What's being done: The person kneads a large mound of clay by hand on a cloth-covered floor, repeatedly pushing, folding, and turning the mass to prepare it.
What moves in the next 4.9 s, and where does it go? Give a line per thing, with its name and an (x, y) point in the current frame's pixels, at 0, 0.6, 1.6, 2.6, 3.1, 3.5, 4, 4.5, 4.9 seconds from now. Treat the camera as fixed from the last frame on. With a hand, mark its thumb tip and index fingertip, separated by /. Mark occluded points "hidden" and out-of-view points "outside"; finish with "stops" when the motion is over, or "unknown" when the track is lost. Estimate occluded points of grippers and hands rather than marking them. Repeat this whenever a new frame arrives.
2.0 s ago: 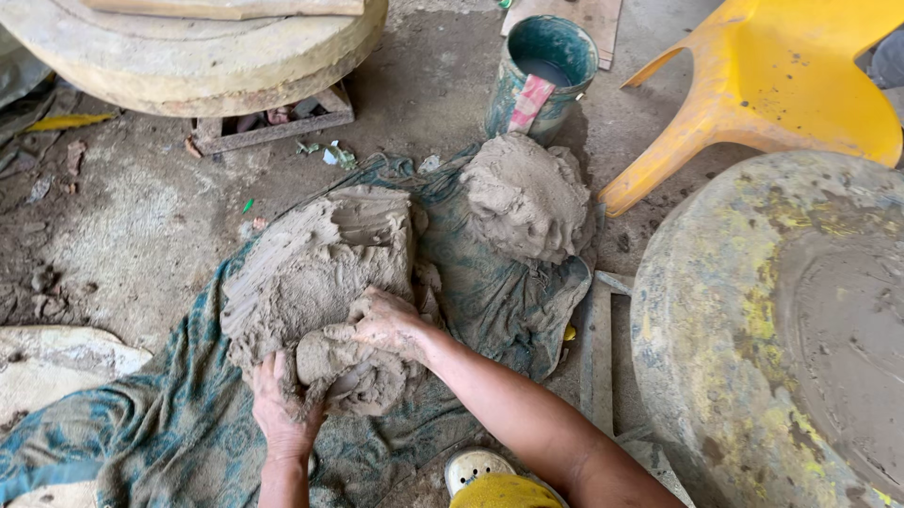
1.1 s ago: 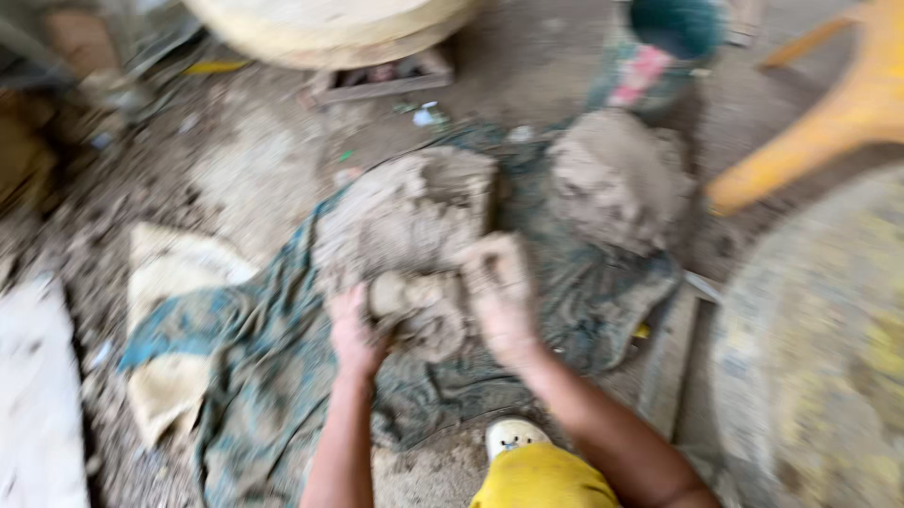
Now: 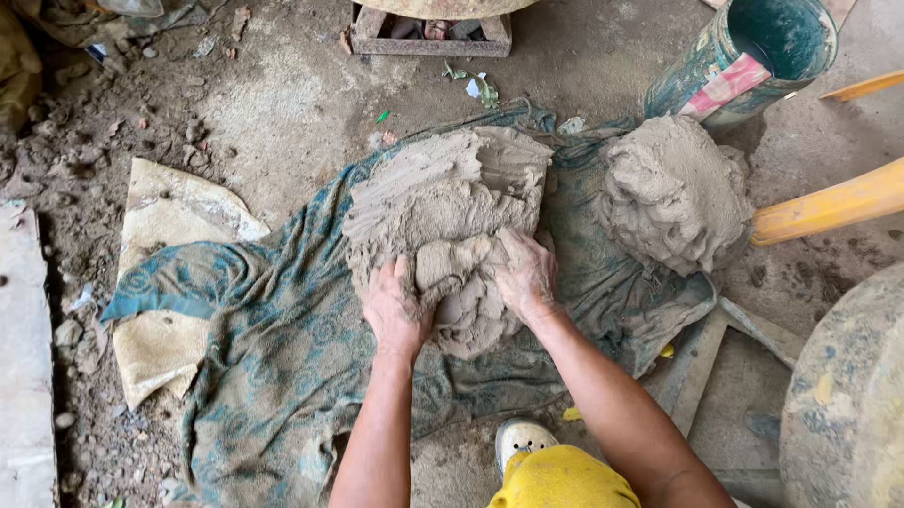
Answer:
kneaded lump of grey clay: (463, 282) (508, 392) (458, 307) (462, 324) (445, 267) (466, 327) (453, 272) (476, 332) (456, 299)
left hand: (434, 294)/(403, 255) (495, 398)/(434, 374) (457, 357)/(406, 294) (431, 361)/(420, 283) (424, 288)/(386, 248) (433, 359)/(424, 283) (405, 293)/(397, 263) (464, 367)/(426, 277) (414, 319)/(417, 268)
right hand: (495, 267)/(510, 228) (570, 399)/(581, 371) (485, 336)/(495, 256) (473, 362)/(481, 279) (475, 260)/(481, 206) (475, 387)/(493, 292) (478, 264)/(478, 224) (487, 380)/(496, 313) (503, 303)/(482, 265)

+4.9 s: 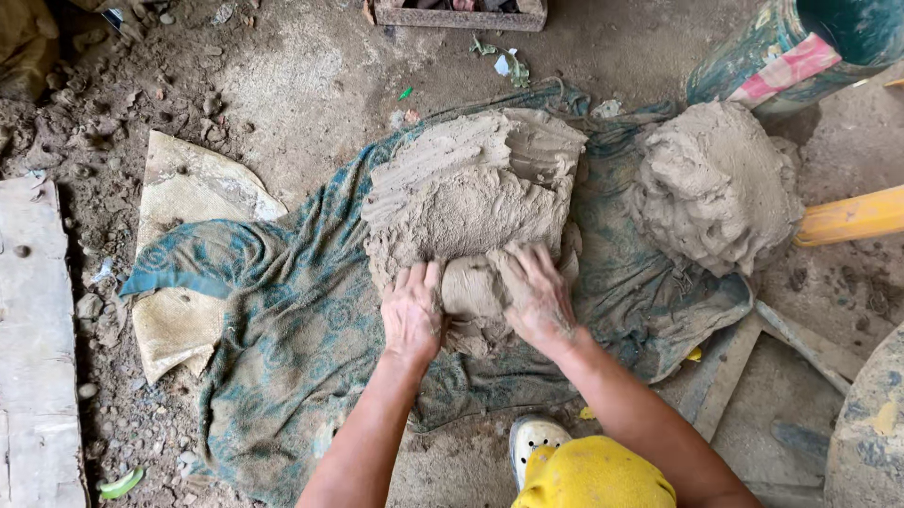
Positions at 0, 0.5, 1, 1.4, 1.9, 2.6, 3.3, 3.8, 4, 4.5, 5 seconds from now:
kneaded lump of grey clay: (473, 292) (473, 313) (470, 288) (472, 286) (467, 287) (476, 300) (484, 296) (475, 292) (481, 288) (509, 388) (492, 286)
left hand: (430, 311)/(434, 259) (471, 321)/(410, 248) (424, 287)/(430, 265) (446, 294)/(430, 244) (439, 302)/(431, 247) (433, 281)/(425, 254) (442, 302)/(420, 249) (451, 291)/(428, 256) (454, 291)/(425, 249) (469, 387)/(443, 374) (398, 342)/(358, 313)
right hand: (521, 298)/(501, 257) (489, 352)/(510, 283) (498, 289)/(499, 255) (492, 307)/(501, 251) (498, 302)/(493, 263) (531, 293)/(540, 291) (734, 338)/outside (449, 286)/(468, 195) (498, 296)/(528, 236) (533, 406)/(547, 380) (432, 330)/(409, 294)

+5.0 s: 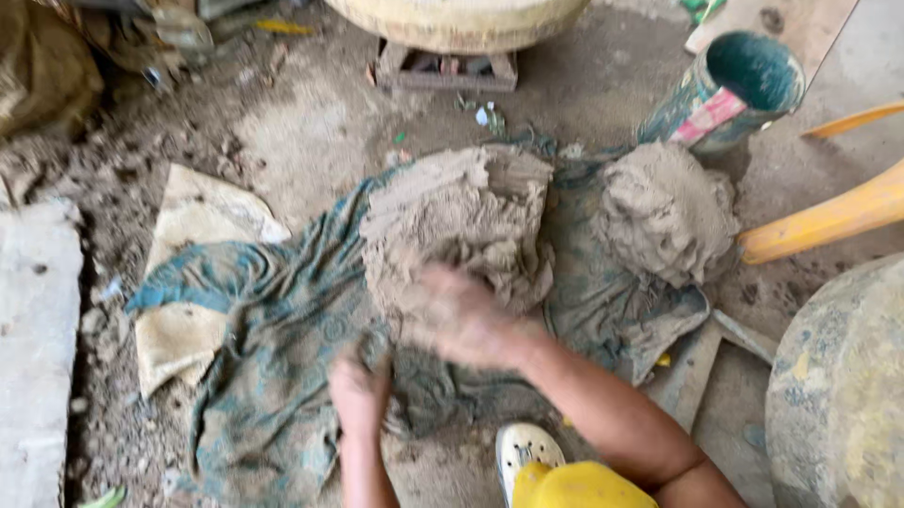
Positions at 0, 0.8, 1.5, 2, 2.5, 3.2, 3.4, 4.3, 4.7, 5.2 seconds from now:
kneaded lump of grey clay: (473, 275) (468, 267) (476, 304) (465, 258) (478, 309) (466, 258) (472, 300) (467, 257) (473, 305) (468, 257)
left hand: (392, 340)/(357, 318) (429, 288)/(419, 248) (464, 341)/(440, 272) (412, 269)/(417, 232) (471, 344)/(433, 271) (421, 265)/(422, 231) (478, 335)/(438, 268) (442, 274)/(434, 235) (445, 326)/(450, 286) (426, 255)/(438, 228)
right hand: (424, 312)/(404, 283) (472, 271)/(502, 229) (496, 341)/(506, 275) (490, 266)/(507, 215) (496, 349)/(508, 280) (511, 269)/(506, 219) (491, 342)/(512, 276) (504, 274)/(498, 225) (485, 334)/(472, 301) (495, 260)/(488, 221)

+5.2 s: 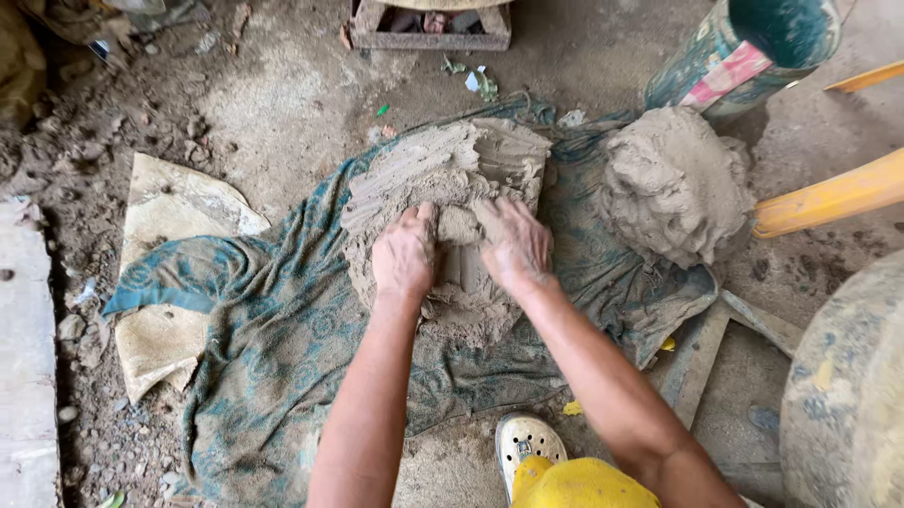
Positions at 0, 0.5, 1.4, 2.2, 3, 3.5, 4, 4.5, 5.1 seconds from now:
kneaded lump of grey clay: (458, 240) (475, 254) (470, 271) (490, 314) hidden hidden hidden hidden hidden
left hand: (411, 240)/(423, 209) (409, 248)/(422, 219) (421, 286)/(384, 265) (430, 328)/(389, 326) (612, 244)/(621, 202) (445, 240)/(397, 205) (387, 278)/(338, 258) (460, 335)/(453, 333) (485, 329)/(467, 342)
right hand: (488, 241)/(478, 199) (495, 294)/(523, 237) (518, 257)/(523, 232) (551, 339)/(557, 306) (650, 284)/(687, 256) (654, 205)/(704, 191) (565, 305)/(578, 278) (516, 286)/(547, 247) (516, 292)/(542, 253)

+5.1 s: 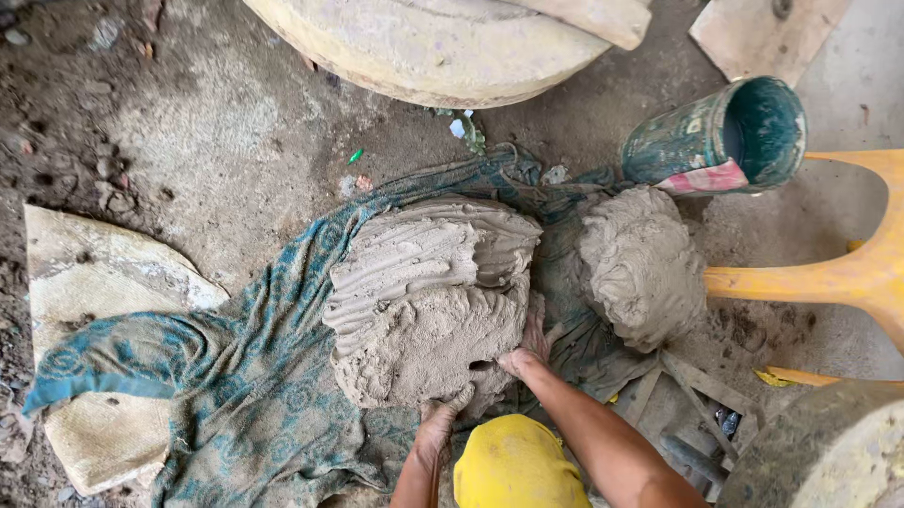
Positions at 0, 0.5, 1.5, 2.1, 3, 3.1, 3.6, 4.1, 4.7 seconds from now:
smooth chunk of grey clay: hidden (491, 379) (483, 388) (453, 391) (435, 368) (430, 360) (422, 377) (437, 392) (436, 374)
left hand: (461, 390)/(437, 384) (473, 366)/(432, 374) (452, 373)/(458, 360) (408, 417)/(346, 374) (419, 383)/(378, 346) (413, 371)/(378, 338) (458, 434)/(368, 389) (416, 375)/(377, 350) (470, 422)/(376, 411)
right hand: (489, 348)/(514, 306) (499, 310)/(524, 281) (499, 378)/(536, 356) (498, 408)/(535, 361) (446, 390)/(456, 314) (438, 373)/(454, 304) (434, 344)/(436, 297) (445, 415)/(518, 358) (477, 324)/(494, 292)

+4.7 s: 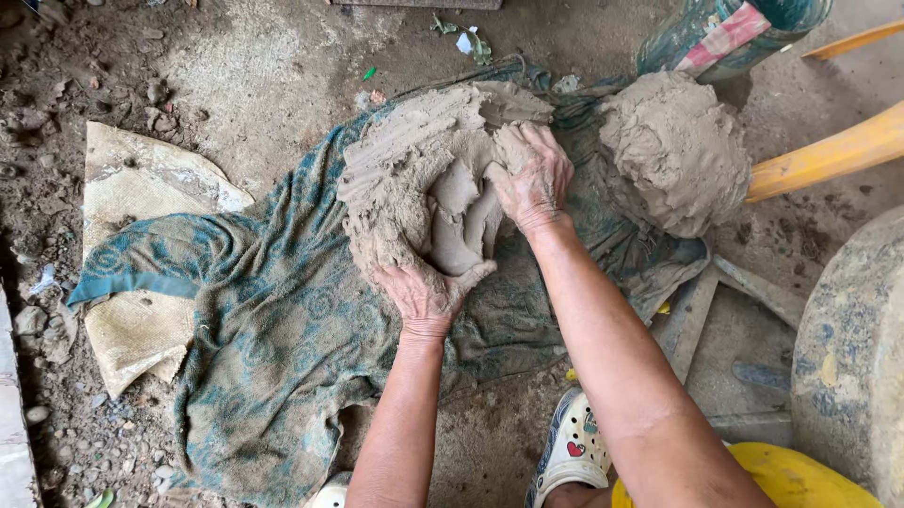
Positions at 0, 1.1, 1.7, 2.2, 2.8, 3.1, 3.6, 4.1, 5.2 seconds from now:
smooth chunk of grey clay: (449, 214) (433, 195) (428, 197) (432, 192) (434, 199) (434, 192) (431, 197) (445, 192) (450, 191)
left hand: (490, 266)/(383, 226) (412, 219)/(355, 182) (413, 224)/(356, 185) (417, 217)/(361, 182) (417, 221)/(356, 184) (412, 226)/(353, 185) (413, 229)/(356, 188) (415, 220)/(362, 187) (419, 219)/(363, 187)
right hand: (491, 173)/(505, 131) (498, 171)/(503, 155) (484, 182)/(475, 146) (479, 186)/(470, 152) (519, 148)/(518, 149) (497, 175)/(498, 155) (501, 178)/(496, 172) (494, 173)/(557, 136) (498, 200)/(547, 159)

